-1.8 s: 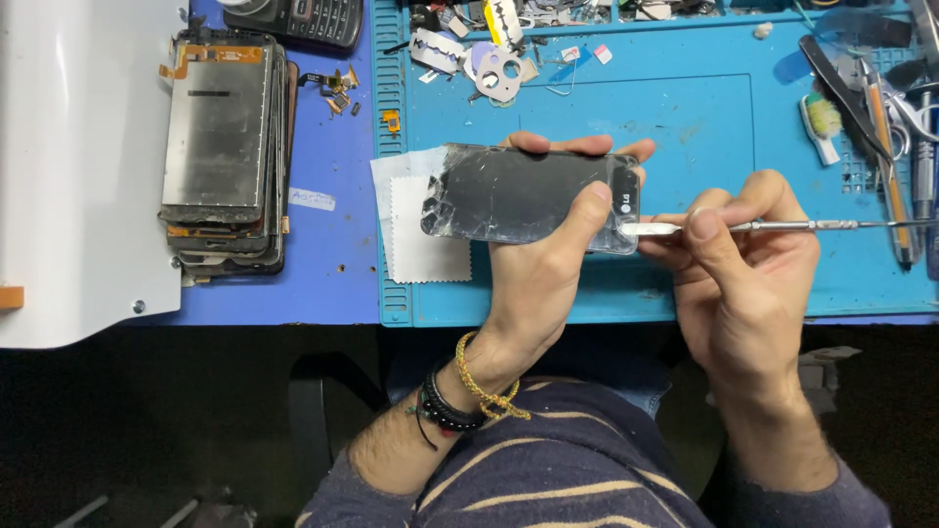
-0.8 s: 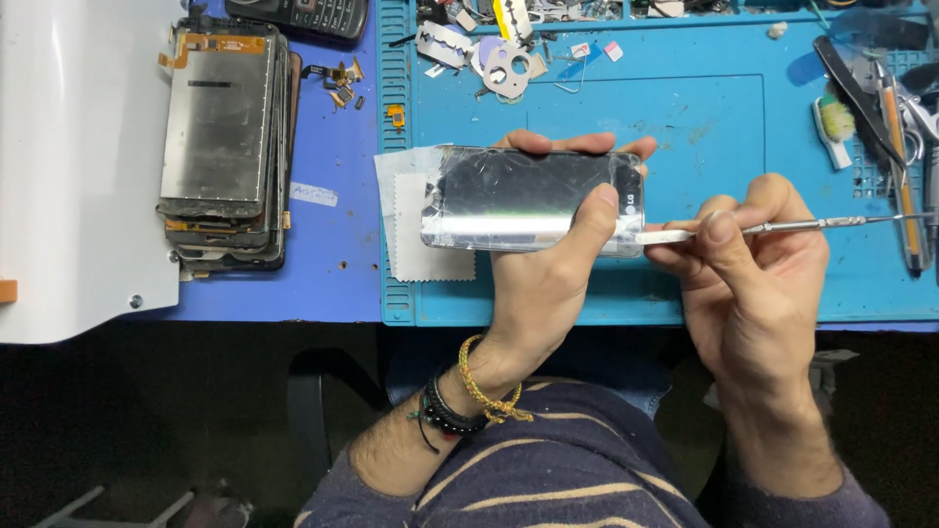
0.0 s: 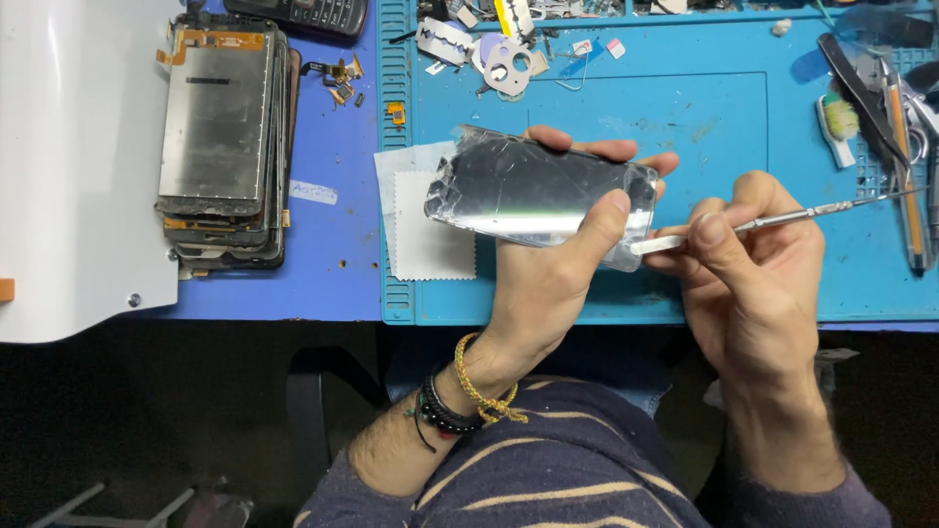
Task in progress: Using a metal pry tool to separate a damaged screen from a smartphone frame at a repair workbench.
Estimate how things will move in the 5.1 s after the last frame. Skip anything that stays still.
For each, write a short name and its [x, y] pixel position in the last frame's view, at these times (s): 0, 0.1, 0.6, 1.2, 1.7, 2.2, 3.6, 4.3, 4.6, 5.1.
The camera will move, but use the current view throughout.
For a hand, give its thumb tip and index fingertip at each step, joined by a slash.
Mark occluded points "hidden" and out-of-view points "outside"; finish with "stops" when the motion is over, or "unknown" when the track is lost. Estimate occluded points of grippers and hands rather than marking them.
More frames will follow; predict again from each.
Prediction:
cracked black LG smartphone: [540, 194] [538, 192] [536, 188] [532, 187] [518, 185] [540, 194] [545, 194] [532, 196] [538, 196] [542, 190]
metal pry tool: [775, 219] [774, 218] [766, 223] [771, 225] [787, 245] [843, 217] [836, 221] [815, 223] [811, 221] [788, 219]
left hand: [621, 200]/[581, 149] [621, 199]/[581, 151] [621, 201]/[582, 134] [614, 194]/[572, 131] [599, 179]/[550, 125] [627, 192]/[574, 125] [582, 171]/[576, 115] [596, 172]/[575, 121] [603, 170]/[585, 125] [593, 161]/[591, 142]
right hand: [708, 219]/[730, 247] [704, 223]/[726, 245] [693, 229]/[716, 247] [686, 231]/[717, 248] [712, 251]/[734, 277] [732, 203]/[760, 192] [754, 200]/[762, 189] [755, 202]/[780, 219] [751, 200]/[777, 218] [730, 208]/[743, 236]

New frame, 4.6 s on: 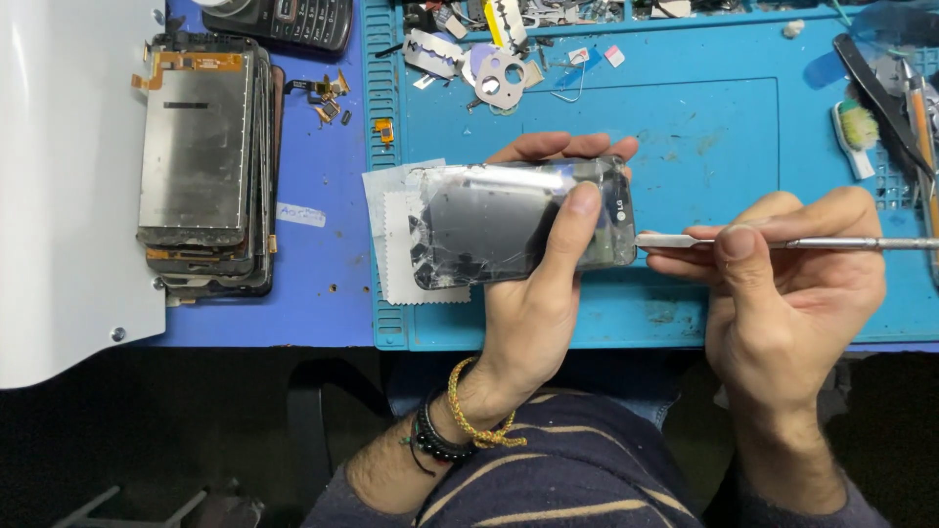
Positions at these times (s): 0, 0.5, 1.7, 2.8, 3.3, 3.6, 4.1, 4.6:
cracked black LG smartphone: [524, 221] [528, 216] [552, 204] [565, 205] [539, 214] stops
metal pry tool: [804, 242] [780, 239] [807, 222] [827, 222] [800, 213] [791, 204] [783, 208] [801, 209]
left hand: [587, 195]/[569, 150] [576, 186]/[575, 166] [592, 205]/[601, 147] [622, 212]/[619, 137] [576, 189]/[582, 136] [580, 192]/[580, 135] [578, 196]/[578, 143] [572, 192]/[572, 139]
right hand: [741, 222]/[769, 239] [720, 230]/[736, 257] [722, 219]/[750, 218] [749, 213]/[768, 214] [749, 208]/[746, 206] [748, 202]/[747, 199] [744, 204]/[750, 210] [762, 199]/[764, 213]

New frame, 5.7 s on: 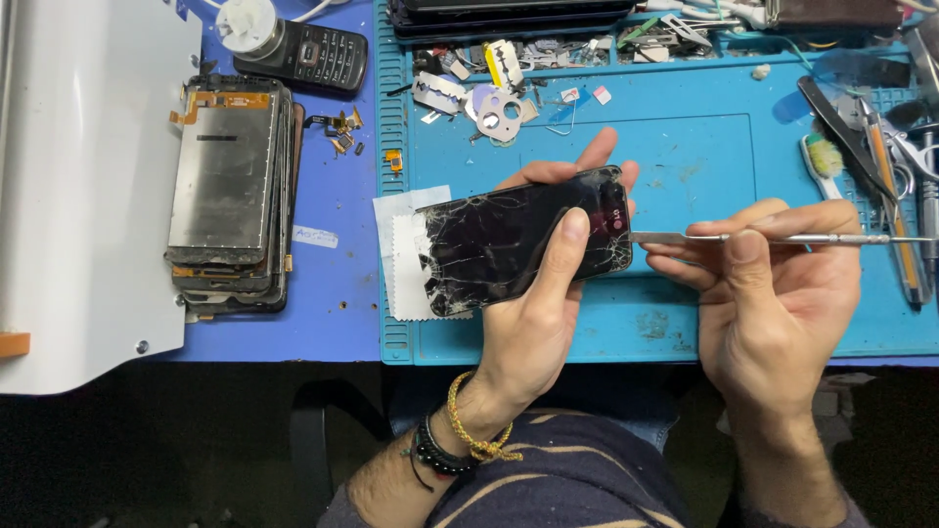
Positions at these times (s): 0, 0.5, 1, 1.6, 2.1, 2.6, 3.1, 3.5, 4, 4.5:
cracked black LG smartphone: [527, 239] [539, 232] [536, 233] [551, 236] [554, 237] [576, 253] [567, 249] [558, 251] [573, 254] [593, 264]
metal pry tool: [794, 239] [791, 236] [789, 239] [791, 234] [796, 232] [810, 242] [812, 235] [799, 229] [807, 235] [828, 240]
left hand: [578, 215]/[577, 177] [587, 215]/[587, 167] [592, 218]/[592, 166] [603, 220]/[610, 175] [615, 225]/[603, 171] [641, 262]/[602, 192] [624, 264]/[615, 183] [626, 260]/[616, 191] [651, 266]/[615, 199] [681, 287]/[630, 193]
right hand: [743, 225]/[758, 226] [748, 229]/[764, 236] [744, 230]/[757, 240] [752, 229]/[773, 225] [757, 223]/[775, 223] [771, 230]/[792, 243] [769, 231]/[786, 237] [755, 231]/[766, 235] [767, 235]/[785, 234] [785, 224]/[796, 235]

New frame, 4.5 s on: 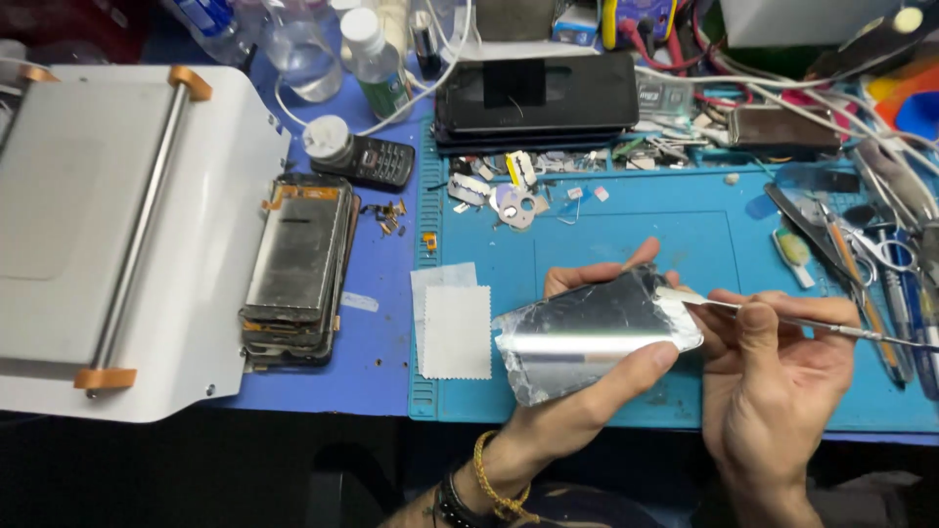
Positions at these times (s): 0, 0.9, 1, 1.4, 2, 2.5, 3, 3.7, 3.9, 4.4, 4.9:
cracked black LG smartphone: [594, 333] [576, 308] [577, 309] [568, 309] [586, 320] [595, 330] [608, 342] [572, 317] stops
metal pry tool: [795, 321] [813, 322] [808, 317] [797, 307] [803, 321] [809, 328] [826, 316] [800, 325] [798, 325] [804, 329] [793, 324]
left hand: [666, 353]/[623, 277] [590, 285]/[605, 251] [590, 288]/[594, 252] [591, 290]/[595, 257] [614, 303]/[608, 266] [638, 324]/[615, 287] [656, 338]/[631, 297] [613, 313]/[585, 264] stops
right hand: [757, 307]/[770, 317] [751, 305]/[762, 304] [755, 302]/[767, 292] [747, 301]/[756, 297] [753, 307]/[769, 311] [769, 312]/[781, 314] [788, 303]/[797, 300] [769, 308]/[788, 306] [759, 306]/[778, 307] [771, 309]/[788, 310] [760, 306]/[778, 307]

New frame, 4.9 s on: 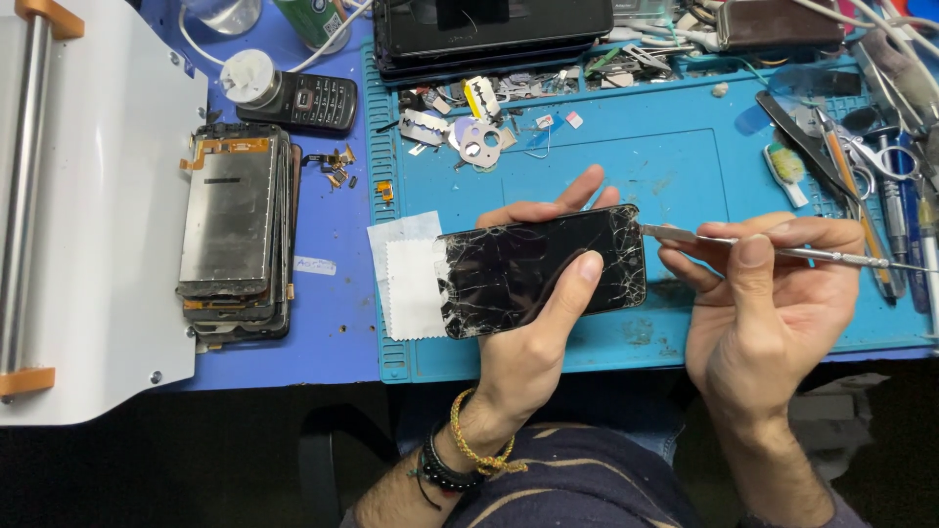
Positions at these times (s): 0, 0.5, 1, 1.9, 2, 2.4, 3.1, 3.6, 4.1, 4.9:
metal pry tool: [792, 251] [786, 250] [784, 247] [787, 255] [788, 253] [785, 240] [776, 234] [753, 233] [766, 233] [775, 248]
left hand: [591, 261]/[558, 206] [590, 251]/[578, 209] [594, 257]/[581, 210] [600, 256]/[585, 208] [602, 257]/[586, 211] [600, 252]/[587, 205] [517, 225]/[578, 224] [531, 222]/[589, 233] [523, 222]/[583, 221] [530, 219]/[582, 218]
right hand: [755, 234]/[775, 233] [735, 248]/[755, 249] [738, 237]/[757, 240] [725, 240]/[744, 251] [722, 242]/[742, 244] [728, 232]/[743, 229] [733, 246]/[756, 242] [720, 241]/[736, 241] [727, 241]/[750, 237] [734, 245]/[755, 246]

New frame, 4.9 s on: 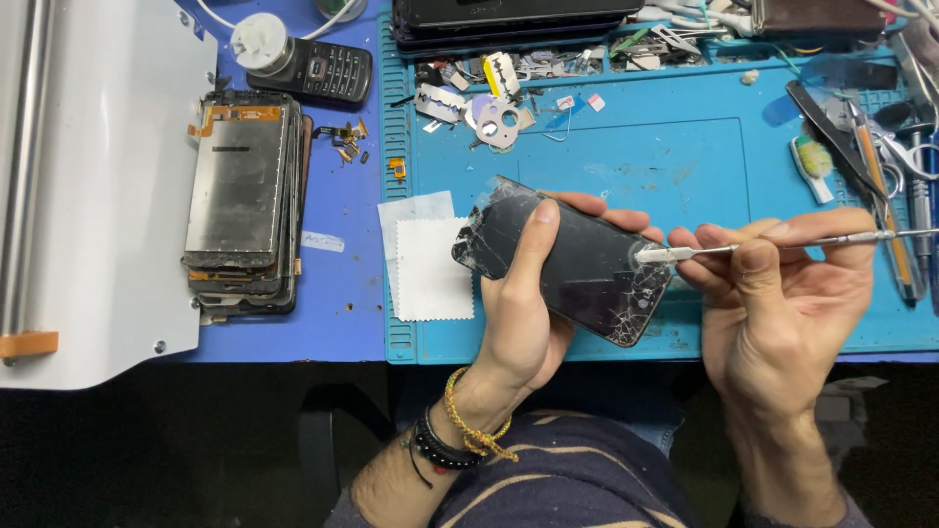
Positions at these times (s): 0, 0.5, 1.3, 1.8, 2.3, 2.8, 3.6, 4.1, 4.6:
cracked black LG smartphone: [563, 263] [565, 261] [573, 261] [601, 226] [552, 235] [557, 239] [559, 238] [562, 238] [568, 234]
metal pry tool: [792, 243] [808, 238] [806, 242] [830, 249] [779, 254] [764, 233] [746, 238] [746, 238] [773, 252]
left hand: [545, 204]/[598, 205] [544, 204]/[597, 202] [551, 206]/[599, 206] [599, 232]/[598, 170] [473, 200]/[572, 150] [485, 206]/[583, 173] [490, 207]/[579, 174] [492, 205]/[587, 166] [505, 213]/[592, 186]
right hand: [751, 239]/[771, 242] [747, 232]/[770, 237] [742, 232]/[762, 232] [775, 226]/[801, 232] [717, 247]/[743, 246] [712, 239]/[731, 239] [692, 243]/[706, 246] [692, 243]/[706, 241] [716, 230]/[745, 244]

